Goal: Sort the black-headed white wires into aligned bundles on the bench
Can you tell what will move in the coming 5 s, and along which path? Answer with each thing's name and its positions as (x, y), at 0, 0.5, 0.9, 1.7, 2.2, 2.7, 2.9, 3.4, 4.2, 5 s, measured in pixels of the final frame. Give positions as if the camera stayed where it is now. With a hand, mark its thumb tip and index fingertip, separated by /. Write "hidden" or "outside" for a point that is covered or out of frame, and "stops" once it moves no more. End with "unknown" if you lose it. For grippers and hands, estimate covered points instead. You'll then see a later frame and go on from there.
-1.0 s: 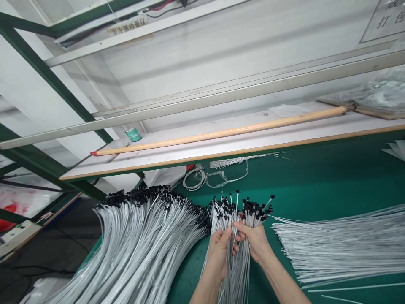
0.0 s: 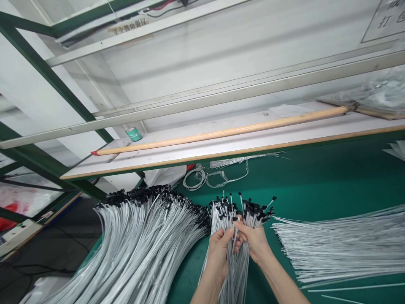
left hand: (236, 226)/(235, 229) (230, 223)/(228, 228) (236, 227)/(232, 232) (236, 230)/(232, 232) (235, 229)/(229, 235) (233, 228)/(227, 232) (228, 225)/(226, 230) (234, 226)/(236, 230) (236, 228)/(232, 233) (236, 227)/(232, 232)
right hand: (235, 220)/(238, 224) (239, 221)/(243, 223) (237, 219)/(240, 213) (236, 217)/(240, 217) (233, 218)/(239, 220) (236, 218)/(241, 223) (240, 219)/(244, 220) (230, 224)/(233, 215) (234, 218)/(239, 221) (235, 219)/(240, 222)

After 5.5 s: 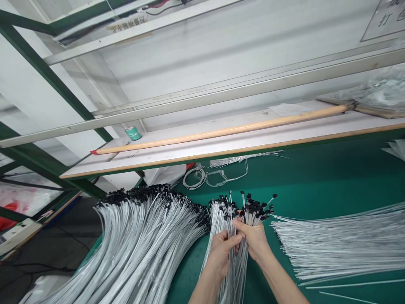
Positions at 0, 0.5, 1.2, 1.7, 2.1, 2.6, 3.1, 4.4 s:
bundle of black-headed white wires: (234, 246) (233, 250) (228, 256) (221, 260) (219, 257) (216, 259) (219, 257) (221, 241)
left hand: (243, 235)/(239, 237) (244, 242)/(240, 249) (237, 240)/(243, 242) (244, 257)/(234, 254) (240, 261)/(231, 250) (235, 254)/(233, 247) (231, 239)/(232, 242) (229, 224)/(228, 222)
right hand: (233, 219)/(237, 219) (233, 221)/(238, 225) (228, 220)/(233, 218) (221, 224)/(225, 216) (220, 190)/(213, 188) (216, 188)/(211, 187) (243, 204)/(238, 192) (225, 212)/(232, 217)

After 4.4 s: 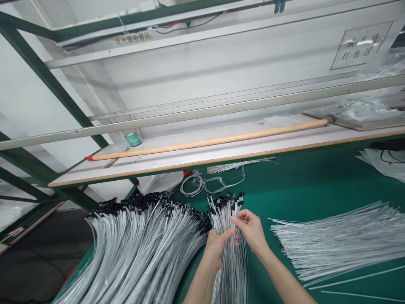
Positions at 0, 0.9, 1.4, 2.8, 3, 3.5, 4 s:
bundle of black-headed white wires: (230, 246) (227, 238) (227, 239) (228, 240) (229, 241) (229, 244) (229, 245)
left hand: (236, 227)/(234, 226) (228, 222)/(229, 226) (231, 224)/(230, 228) stops
right hand: (231, 215)/(238, 220) (232, 212)/(233, 215) (229, 209)/(233, 213) (232, 208)/(232, 211) (234, 209)/(236, 213) (230, 210)/(233, 215) unknown

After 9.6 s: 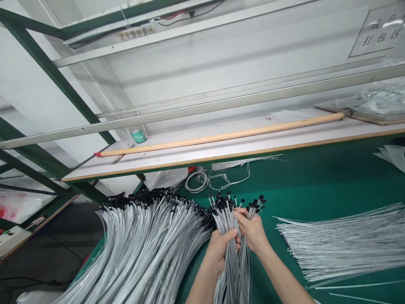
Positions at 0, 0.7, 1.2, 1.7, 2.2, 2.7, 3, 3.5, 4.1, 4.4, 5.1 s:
left hand: (238, 228)/(237, 232) (236, 223)/(236, 225) (236, 221)/(236, 223) (237, 222)/(235, 226) (238, 225)/(235, 226) (236, 223)/(236, 225) (233, 220)/(233, 228) (235, 222)/(236, 227) stops
right hand: (234, 209)/(235, 211) (241, 209)/(241, 216) (245, 207)/(245, 213) (239, 207)/(237, 214) (232, 212)/(236, 213) (239, 211)/(239, 215) (242, 207)/(241, 218) (234, 211)/(238, 214) (238, 210)/(241, 220) stops

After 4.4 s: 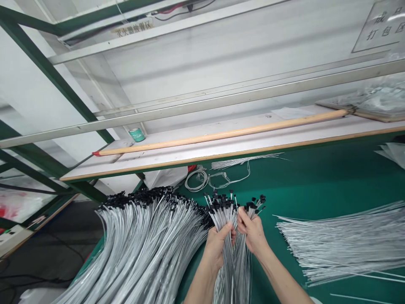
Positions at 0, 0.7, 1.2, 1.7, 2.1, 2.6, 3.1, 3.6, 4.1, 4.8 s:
right hand: (238, 208)/(239, 216) (239, 209)/(240, 218) (232, 213)/(236, 216) (236, 213)/(239, 217) (230, 214)/(235, 215) (233, 214)/(237, 219) (240, 210)/(239, 219) (232, 212)/(237, 219) stops

